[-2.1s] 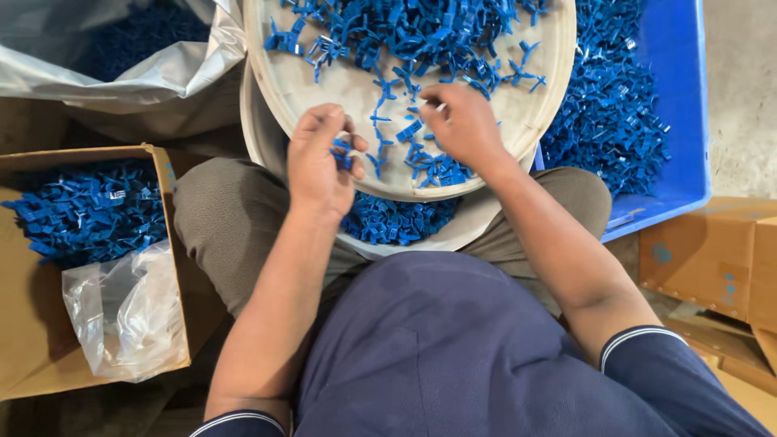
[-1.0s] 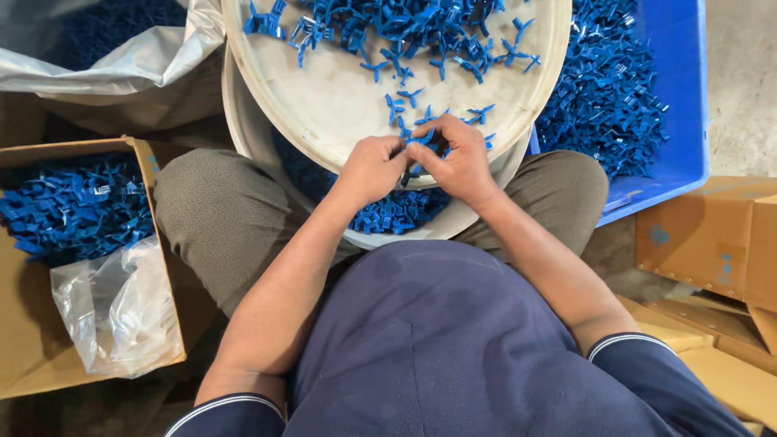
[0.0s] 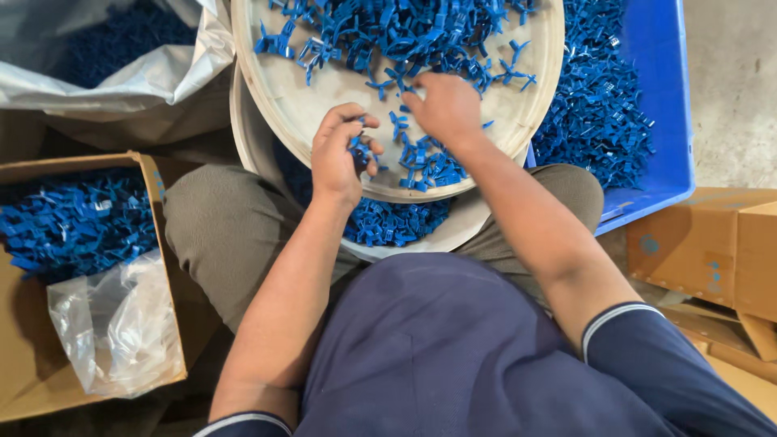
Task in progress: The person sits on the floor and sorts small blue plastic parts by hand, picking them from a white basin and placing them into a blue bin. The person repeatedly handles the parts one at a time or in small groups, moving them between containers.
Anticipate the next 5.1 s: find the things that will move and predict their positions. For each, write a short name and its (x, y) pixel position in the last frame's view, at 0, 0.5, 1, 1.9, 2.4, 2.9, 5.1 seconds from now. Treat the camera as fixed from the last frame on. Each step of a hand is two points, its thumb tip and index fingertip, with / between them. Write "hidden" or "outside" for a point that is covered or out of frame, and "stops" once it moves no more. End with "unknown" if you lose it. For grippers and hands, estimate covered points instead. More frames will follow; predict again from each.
handful of small blue plastic parts: (359, 151) (363, 146) (379, 148) (373, 137) (382, 148) (399, 181) (359, 119)
left hand: (357, 123)/(360, 113) (344, 103)/(366, 113) (389, 129)/(387, 120) (365, 109)/(369, 120) (394, 118)/(389, 123) (408, 145)/(410, 161) (357, 93)/(364, 104)
right hand: (406, 98)/(418, 89) (393, 136)/(395, 106) (497, 95)/(502, 89) (503, 99)/(501, 85) (497, 103)/(498, 90) (420, 177)/(416, 167) (426, 170)/(419, 139)

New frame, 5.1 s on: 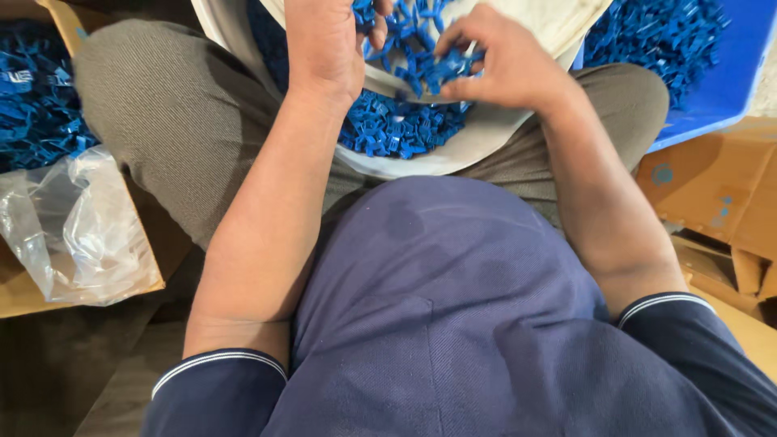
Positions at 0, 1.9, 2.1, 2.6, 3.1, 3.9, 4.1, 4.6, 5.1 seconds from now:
handful of small blue plastic parts: (364, 15) hidden (360, 13) (359, 20) (360, 28) (362, 37) (363, 36) (355, 41) (368, 43)
right hand: (444, 97)/(439, 55) (418, 71)/(429, 57) (446, 74)/(451, 64) (457, 65)/(452, 48) (425, 91)/(437, 78) outside outside (476, 41)/(472, 26) (498, 35)/(499, 14)

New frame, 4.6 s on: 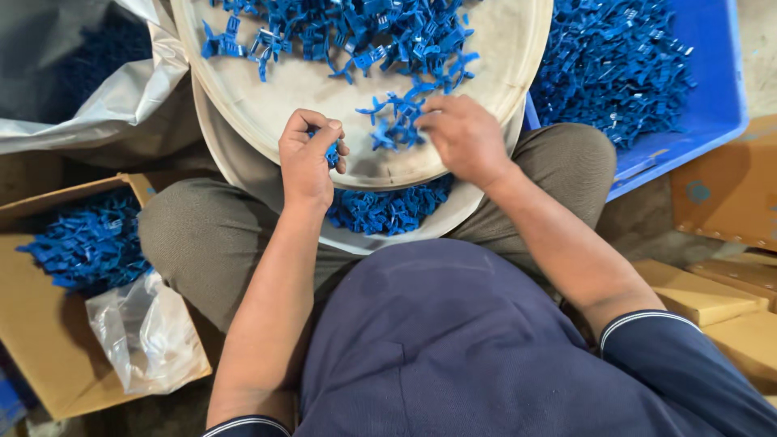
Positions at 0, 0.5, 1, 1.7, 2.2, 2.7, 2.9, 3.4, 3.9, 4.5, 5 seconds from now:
handful of small blue plastic parts: (330, 152) (342, 150) (359, 161) (359, 163) (387, 177) (378, 167) (374, 163) (362, 151) (365, 165) (391, 152) (355, 124)
left hand: (336, 125)/(328, 126) (369, 145)/(363, 134) (382, 147)/(378, 156) (350, 129)/(364, 137) (398, 146)/(398, 150) (409, 188)/(394, 191) (407, 180)/(410, 186) (362, 117)/(372, 131) (374, 133)/(379, 130) (407, 139)/(405, 151) (359, 115)/(361, 130)
right hand: (428, 130)/(420, 122) (444, 124)/(442, 108) (410, 140)/(414, 129) (434, 116)/(428, 93) (417, 154)/(419, 141) (402, 172)/(398, 155) (399, 169)/(403, 157) (452, 113)/(458, 101) (451, 112)/(449, 101) (419, 159)/(415, 130) (446, 140)/(444, 140)

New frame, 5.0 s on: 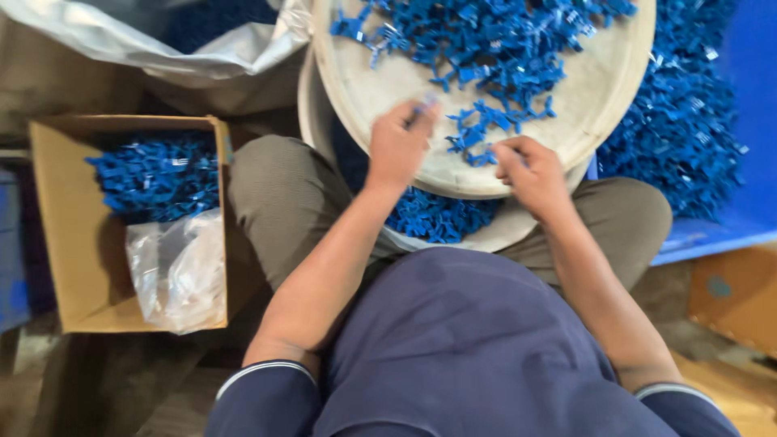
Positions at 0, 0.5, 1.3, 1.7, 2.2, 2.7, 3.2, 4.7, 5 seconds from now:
handful of small blue plastic parts: hidden hidden hidden hidden hidden hidden (435, 101) (410, 79) (419, 90)
right hand: (497, 150)/(493, 150) (464, 223)/(462, 206) (472, 137)/(470, 128) (473, 137)/(471, 81) (464, 130)/(462, 113) (461, 124)/(460, 112) (477, 110)/(471, 108) (480, 132)/(478, 122) (479, 116)/(483, 103)

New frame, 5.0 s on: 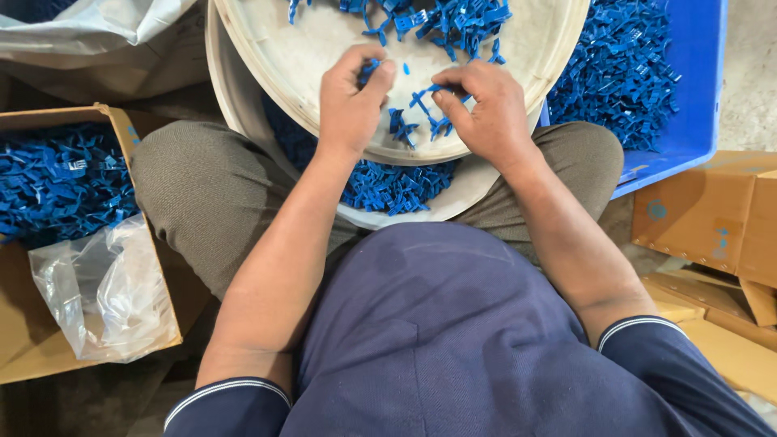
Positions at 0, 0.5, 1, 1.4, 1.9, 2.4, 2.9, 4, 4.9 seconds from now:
handful of small blue plastic parts: (368, 70) (375, 70) (319, 66) (361, 83) (337, 81) (362, 72) (378, 68) (375, 48) (393, 53)
left hand: (392, 65)/(390, 63) (376, 47)/(383, 63) (317, 37)/(310, 34) (335, 31)/(356, 47) (317, 23)/(329, 35) (367, 26)/(368, 46) (369, 41)/(368, 35) (375, 36)/(375, 38) outside/(400, 28)
right hand: (436, 94)/(439, 79) (430, 90)/(439, 60) (414, 135)/(426, 130) (402, 88)/(402, 76) (368, 52)/(374, 47) (454, 115)/(448, 101) (465, 105)/(454, 86) (489, 62)/(491, 52) (427, 37)/(432, 19)

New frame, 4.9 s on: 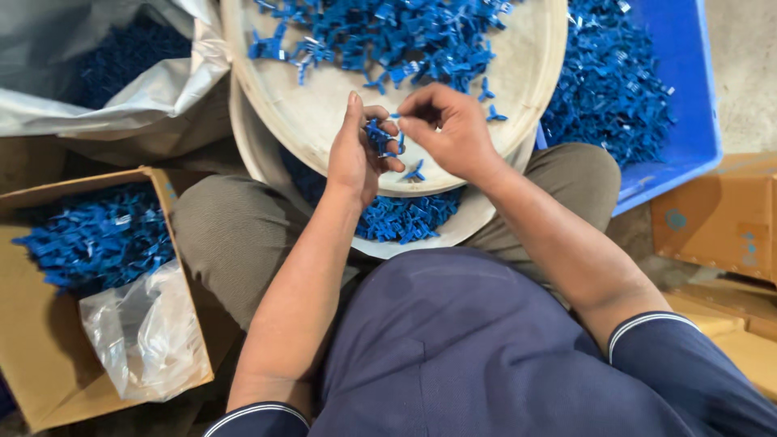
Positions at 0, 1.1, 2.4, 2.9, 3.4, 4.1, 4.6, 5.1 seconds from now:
handful of small blue plastic parts: (379, 137) (338, 126) (371, 149) (379, 154) (389, 140) (378, 114) (396, 128) (396, 126)
left hand: (351, 98)/(384, 114) (333, 92)/(334, 98) (373, 117)/(371, 121) (391, 121)/(388, 125) (371, 104)/(392, 114) (390, 92)/(386, 102) (402, 100)/(399, 106) (413, 115)/(410, 103)
right hand: (406, 124)/(408, 109) (425, 163)/(422, 145) (438, 124)/(446, 100) (430, 94)/(436, 89) (427, 149)/(424, 115) (464, 129)/(468, 117) (465, 80)/(473, 34) (466, 85)/(464, 69)

